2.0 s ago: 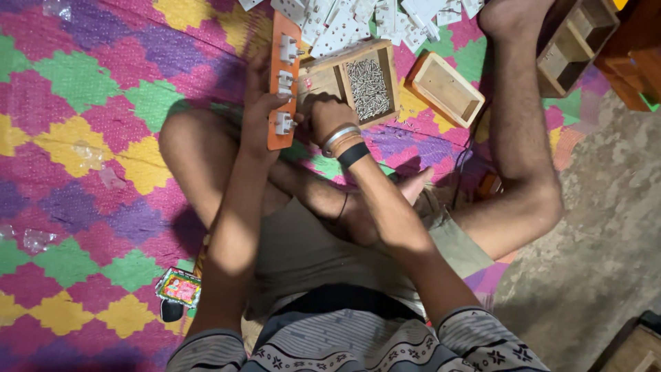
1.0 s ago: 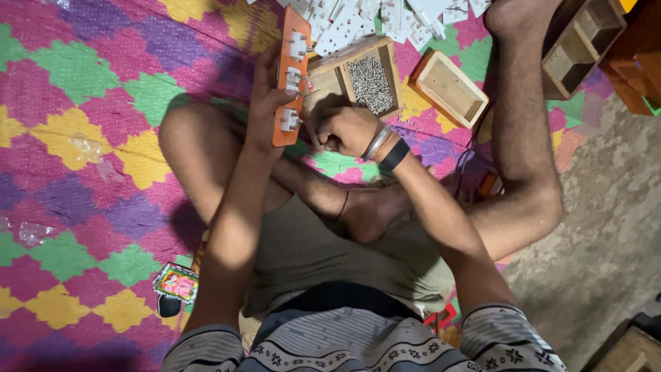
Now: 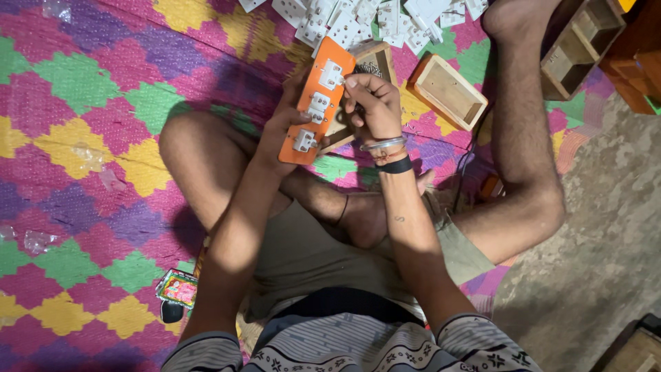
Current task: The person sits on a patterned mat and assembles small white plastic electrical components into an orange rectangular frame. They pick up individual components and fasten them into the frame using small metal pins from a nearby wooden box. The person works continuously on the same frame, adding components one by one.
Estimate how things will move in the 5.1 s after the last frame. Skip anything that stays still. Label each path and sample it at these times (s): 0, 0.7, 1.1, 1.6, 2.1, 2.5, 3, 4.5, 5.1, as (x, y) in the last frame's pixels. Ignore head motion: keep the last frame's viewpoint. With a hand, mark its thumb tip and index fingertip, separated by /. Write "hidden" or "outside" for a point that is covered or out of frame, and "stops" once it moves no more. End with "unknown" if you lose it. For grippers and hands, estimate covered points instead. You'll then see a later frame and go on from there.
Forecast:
orange switch plate with white sockets: (317, 101) (313, 105) (311, 100) (332, 94) (282, 87) (292, 89) (309, 100) (318, 105) (314, 105)
left hand: (305, 116)/(309, 71) (295, 113)/(306, 82) (291, 110)/(314, 92) (327, 129)/(327, 83) (277, 105)/(262, 60) (286, 106)/(277, 58) (296, 112)/(299, 70) (304, 120)/(313, 76) (295, 116)/(310, 84)
right hand: (353, 81)/(347, 83) (342, 86)/(342, 77) (338, 96)/(340, 86) (356, 89)/(343, 81) (332, 131)/(324, 124) (339, 133)/(334, 117) (348, 100)/(347, 93) (352, 86)/(347, 84) (339, 94)/(341, 80)

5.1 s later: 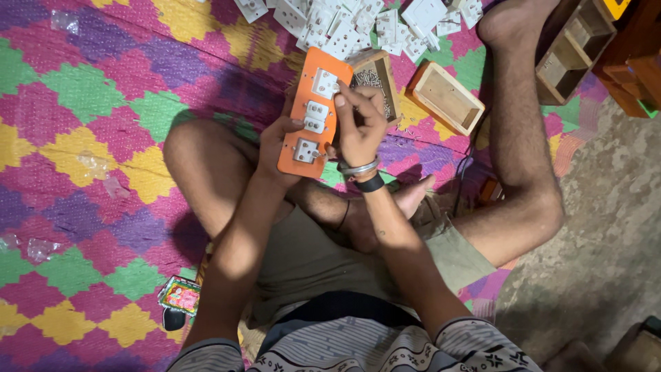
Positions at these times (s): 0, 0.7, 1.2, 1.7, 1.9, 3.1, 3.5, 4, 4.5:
orange switch plate with white sockets: (315, 113) (309, 109) (290, 98) (294, 98) (294, 98) (292, 95) (316, 106) (335, 128) (334, 126)
left hand: (296, 123)/(310, 92) (291, 124)/(306, 98) (275, 113)/(271, 75) (283, 115)/(274, 68) (283, 114)/(278, 64) (282, 112)/(274, 64) (309, 124)/(310, 76) (333, 144)/(345, 98) (330, 143)/(344, 96)
right hand: (339, 101)/(341, 88) (354, 112)/(341, 97) (338, 136)/(336, 134) (316, 131)/(327, 129) (318, 129)/(330, 115) (319, 129)/(332, 111) (360, 109)/(371, 111) (362, 105)/(379, 99) (360, 104)/(365, 100)

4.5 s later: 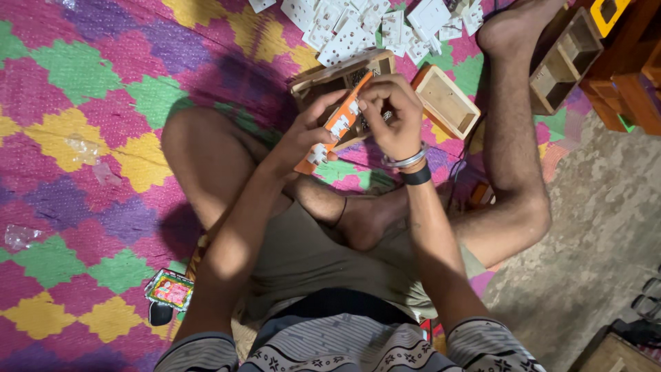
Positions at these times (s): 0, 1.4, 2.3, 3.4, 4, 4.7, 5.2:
right hand: (364, 102)/(369, 98) (364, 95)/(367, 98) (365, 91)/(367, 95) (350, 106)/(357, 104) (372, 106)/(374, 103) (363, 110)/(361, 104) (360, 110)/(361, 104)

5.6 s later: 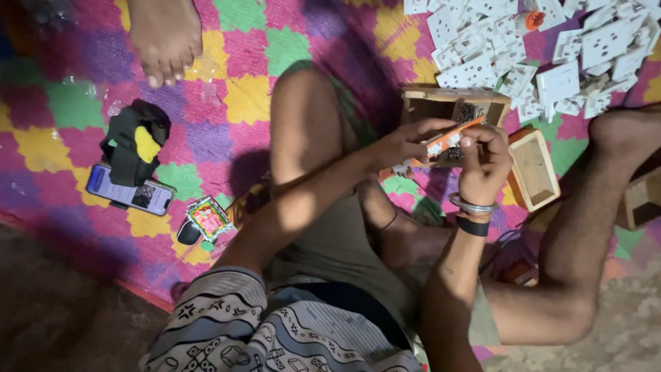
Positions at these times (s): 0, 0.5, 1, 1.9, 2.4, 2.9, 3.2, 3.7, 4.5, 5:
orange switch plate with white sockets: (439, 144) (426, 148) (434, 144) (410, 153) (391, 165) (418, 141) (421, 136) (381, 125) (400, 112) (393, 121)
left hand: (427, 157)/(452, 124) (416, 161)/(442, 128) (448, 153)/(478, 108) (420, 156)/(433, 125) (415, 162)/(426, 127) (420, 161)/(433, 123) (421, 156)/(434, 120) (391, 130)/(404, 88) (407, 123)/(420, 81) (396, 130)/(415, 93)
right hand: (463, 139)/(466, 136) (459, 142)/(462, 140) (474, 124)/(475, 125) (440, 134)/(444, 128) (418, 131)/(423, 129) (442, 123)/(443, 121) (433, 128)/(438, 122) (516, 125)/(507, 113) unknown

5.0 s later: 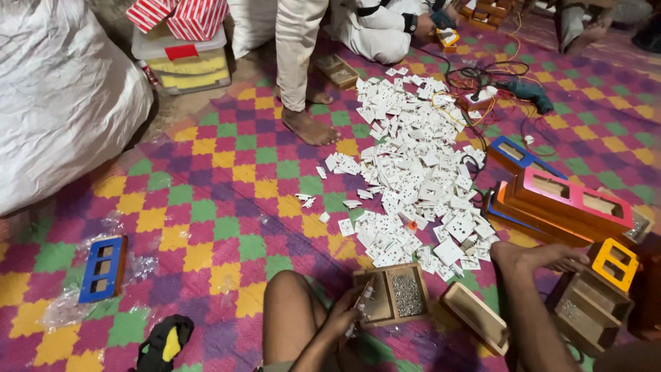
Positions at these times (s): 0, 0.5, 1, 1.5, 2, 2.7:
right hand: (551, 208)/(570, 254) (538, 211)/(545, 235) (479, 241)/(480, 234) (452, 262)/(451, 251) (517, 270)/(523, 242) (469, 281)/(480, 255)

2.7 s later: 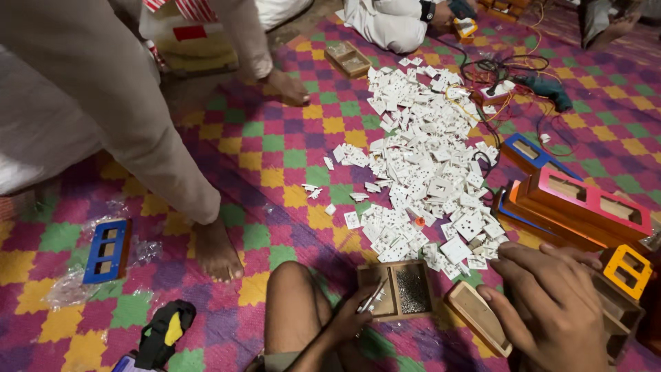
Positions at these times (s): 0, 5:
left hand: (369, 318)/(377, 286) (408, 287)/(419, 262)
right hand: (486, 288)/(499, 261) (526, 243)/(552, 237)

